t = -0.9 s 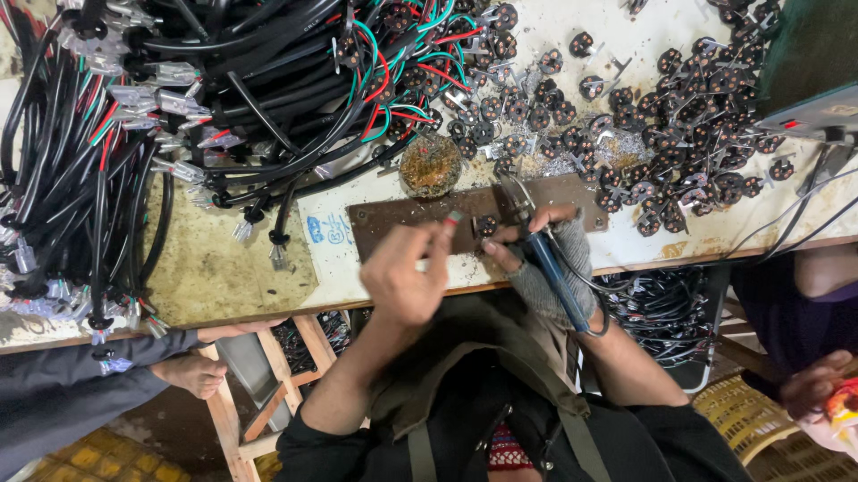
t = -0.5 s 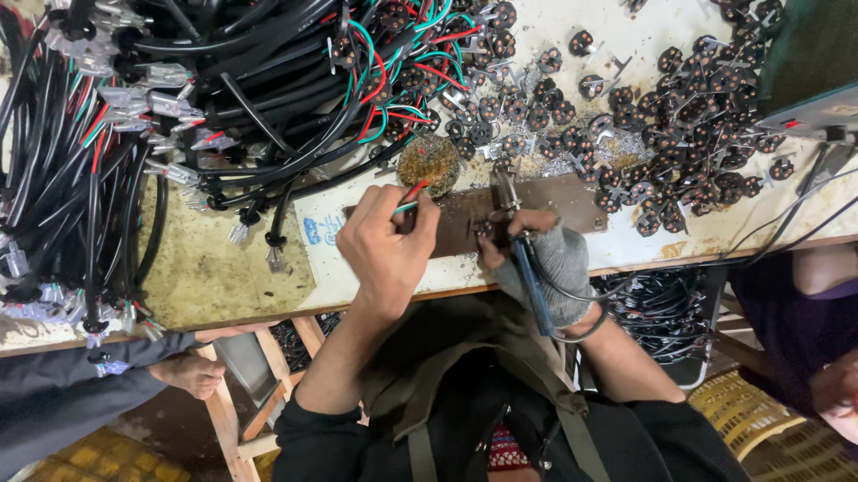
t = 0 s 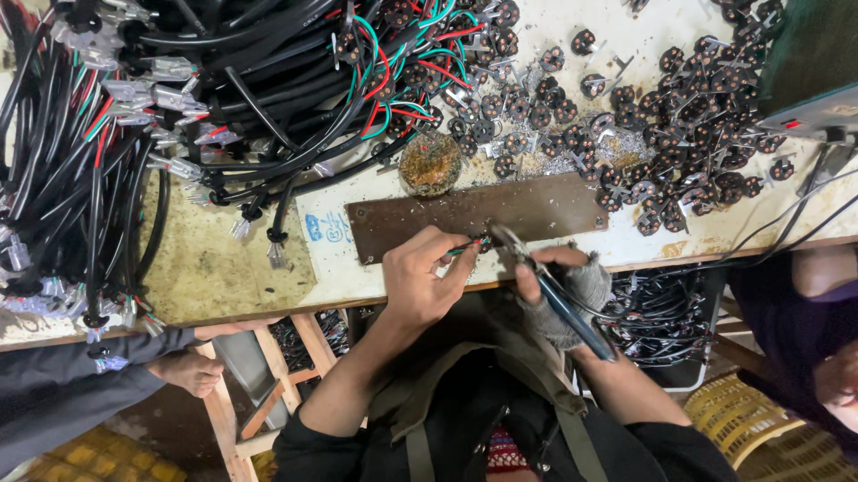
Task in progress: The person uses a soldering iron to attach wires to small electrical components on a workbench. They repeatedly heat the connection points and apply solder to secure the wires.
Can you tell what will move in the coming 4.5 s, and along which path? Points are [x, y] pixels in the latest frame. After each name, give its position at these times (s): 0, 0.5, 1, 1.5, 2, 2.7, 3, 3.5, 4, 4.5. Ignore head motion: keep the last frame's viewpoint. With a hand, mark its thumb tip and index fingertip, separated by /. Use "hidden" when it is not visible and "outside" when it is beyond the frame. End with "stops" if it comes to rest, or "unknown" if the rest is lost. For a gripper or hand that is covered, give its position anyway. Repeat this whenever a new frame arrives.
blue-handled soldering iron: [551, 289] [536, 311] [543, 301] [542, 302] [546, 304] [554, 297] [550, 298] [559, 296] [534, 296] [512, 289]
right hand: [518, 262]/[541, 253] [515, 276]/[529, 276] [517, 272]/[532, 267] [519, 273]/[534, 269] [521, 277]/[532, 274] [530, 271]/[546, 269] [519, 268]/[532, 279] [528, 272]/[543, 266] [505, 282]/[520, 269] [514, 306]/[486, 282]

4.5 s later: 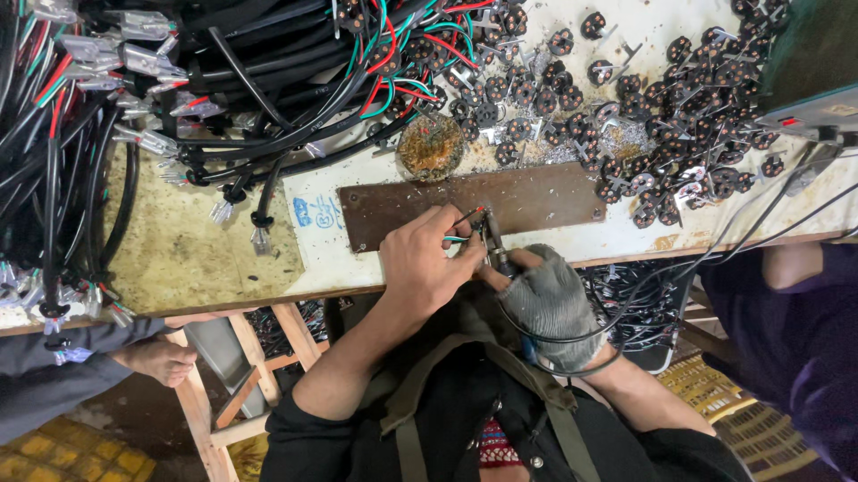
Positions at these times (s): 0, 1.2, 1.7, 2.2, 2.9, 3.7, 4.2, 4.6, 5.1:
blue-handled soldering iron: [512, 278] [531, 260] [546, 237] [544, 240] [539, 256] [525, 257] [531, 293] [529, 297] [528, 300]
black cable with red and green wires: [450, 230] [438, 240] [447, 245] [427, 245] [430, 241] [444, 237] [446, 239] stops
small round black connector: [479, 228] [480, 217] [478, 228] [459, 229] [471, 230] [476, 230] [467, 231] stops
left hand: [478, 237]/[460, 237] [470, 242]/[471, 224] [473, 244]/[470, 232] [443, 229]/[447, 223] [456, 218]/[451, 227] [468, 235]/[453, 238] stops
right hand: [513, 295]/[487, 271] [490, 251]/[527, 227] [493, 225]/[542, 204] [489, 228]/[538, 205] [480, 245]/[534, 223] [476, 248]/[512, 220] [506, 264]/[517, 265] [502, 268]/[511, 265] [507, 269]/[519, 268]

